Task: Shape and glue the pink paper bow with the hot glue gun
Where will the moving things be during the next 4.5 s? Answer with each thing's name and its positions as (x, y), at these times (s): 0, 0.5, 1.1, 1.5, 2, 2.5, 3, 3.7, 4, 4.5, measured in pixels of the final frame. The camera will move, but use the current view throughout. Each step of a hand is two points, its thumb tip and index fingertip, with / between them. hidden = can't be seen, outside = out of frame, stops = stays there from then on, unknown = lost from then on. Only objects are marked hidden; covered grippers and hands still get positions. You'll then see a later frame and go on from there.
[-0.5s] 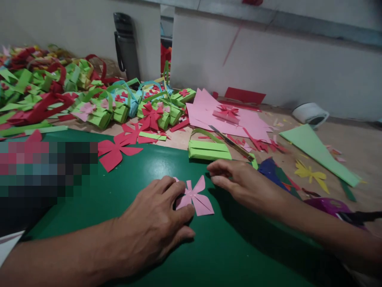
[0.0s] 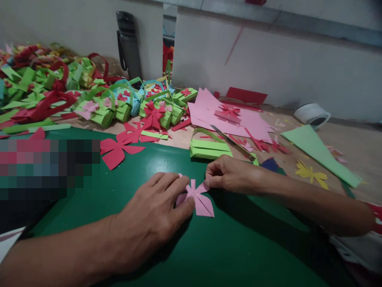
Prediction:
left hand: (186, 210)/(193, 203) (200, 245)/(193, 222) (201, 242)/(191, 225) (200, 242)/(192, 225) (200, 240)/(192, 224) (200, 237)/(193, 221) (200, 239)/(192, 221) (201, 246)/(197, 216) (205, 253)/(199, 213) (206, 254)/(199, 213)
right hand: (205, 186)/(213, 188) (213, 194)/(221, 201) (206, 176)/(204, 185) (207, 189)/(202, 194) (200, 191)/(203, 193) (203, 196)/(205, 195) (209, 195)/(209, 198) (208, 193)/(209, 195) (209, 194)/(209, 196) (210, 190)/(211, 198)

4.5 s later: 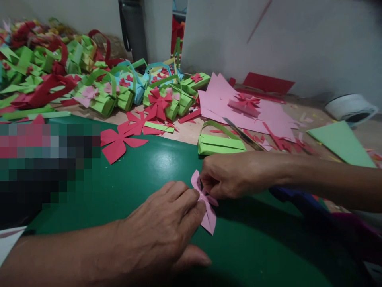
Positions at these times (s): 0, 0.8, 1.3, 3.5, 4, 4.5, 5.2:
left hand: (212, 270)/(205, 219) (215, 266)/(206, 218) (214, 259)/(208, 213) (234, 253)/(209, 214) (217, 259)/(199, 230) (211, 249)/(198, 227) (200, 229)/(197, 220)
right hand: (220, 195)/(221, 204) (219, 200)/(221, 204) (221, 196)/(219, 205) (245, 223)/(217, 211) (232, 220)/(217, 212) (228, 204)/(220, 208) (234, 225)/(215, 218)

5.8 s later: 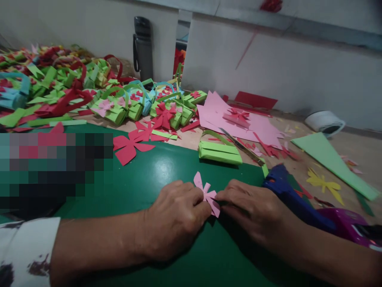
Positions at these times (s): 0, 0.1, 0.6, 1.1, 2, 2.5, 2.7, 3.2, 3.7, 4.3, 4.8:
left hand: (205, 209)/(202, 216) (205, 210)/(202, 218) (202, 214)/(200, 221) (202, 215)/(201, 223) (203, 219)/(203, 222) (200, 218)/(202, 224) (200, 220)/(202, 223) (200, 218)/(205, 220) (200, 218)/(206, 220) (209, 219)/(208, 215) (210, 224)/(210, 212)
right hand: (223, 203)/(217, 208) (221, 205)/(216, 211) (216, 208)/(211, 216) (214, 204)/(219, 211) (210, 207)/(209, 211) (210, 204)/(220, 211) (212, 205)/(221, 210) stops

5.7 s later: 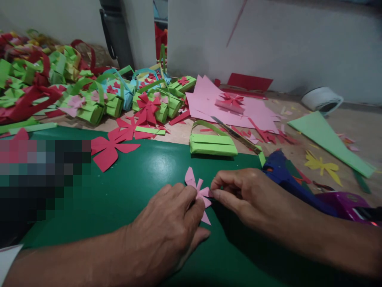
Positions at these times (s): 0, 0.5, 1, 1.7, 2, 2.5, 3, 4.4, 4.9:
pink paper bow: (199, 194) (198, 194) (198, 194) (198, 195) (199, 198) (194, 205) (192, 205) (203, 243) (184, 211)
left hand: (205, 229)/(203, 212) (205, 230)/(205, 212) (203, 229)/(204, 215) (203, 226)/(198, 223) (191, 209)/(199, 211) (159, 146)/(159, 147) (173, 164)/(176, 157) (192, 191)/(208, 175) (187, 190)/(191, 183)
right hand: (214, 194)/(216, 207) (214, 201)/(210, 217) (221, 206)/(202, 204) (217, 181)/(223, 190) (223, 183)/(242, 204) (210, 151)/(209, 150) (216, 213)/(212, 205) outside/(220, 240) (227, 223)/(216, 212)

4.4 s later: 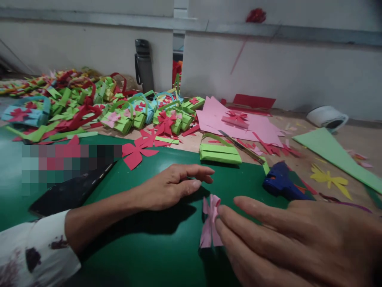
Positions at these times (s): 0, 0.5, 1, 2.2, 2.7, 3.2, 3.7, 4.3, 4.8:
pink paper bow: (211, 221) (197, 196) (197, 184) (203, 194) (203, 193) (200, 197) (200, 197) (201, 199) (201, 201)
left hand: (203, 183)/(215, 175) (198, 186)/(201, 182) (194, 180)/(196, 171) (198, 205)/(197, 218) (195, 203)/(198, 216) (195, 209)/(195, 222) (196, 206)/(195, 218) (191, 201)/(189, 213) (191, 201)/(190, 213)
right hand: (243, 268)/(226, 228) (230, 210)/(222, 205) (217, 207)/(219, 206) (210, 205)/(210, 210) (210, 205)/(209, 213) (211, 215)/(207, 221) (206, 215)/(209, 220) (212, 212)/(218, 225) (216, 227)/(204, 224)

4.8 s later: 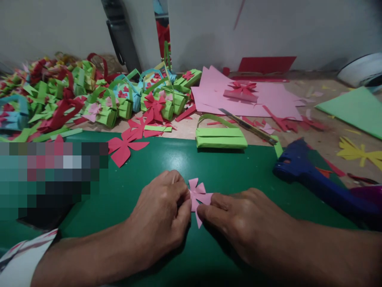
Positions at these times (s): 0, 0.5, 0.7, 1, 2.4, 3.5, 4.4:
left hand: (186, 197)/(184, 211) (183, 199)/(182, 210) (183, 200)/(181, 210) (182, 198)/(180, 209) (187, 198)/(181, 209) (180, 188)/(184, 197) (182, 191)/(188, 192)
right hand: (217, 223)/(203, 220) (218, 226)/(204, 221) (217, 226)/(203, 221) (218, 225)/(203, 220) (218, 219)/(191, 204) (220, 220)/(201, 215) (222, 219)/(197, 208)

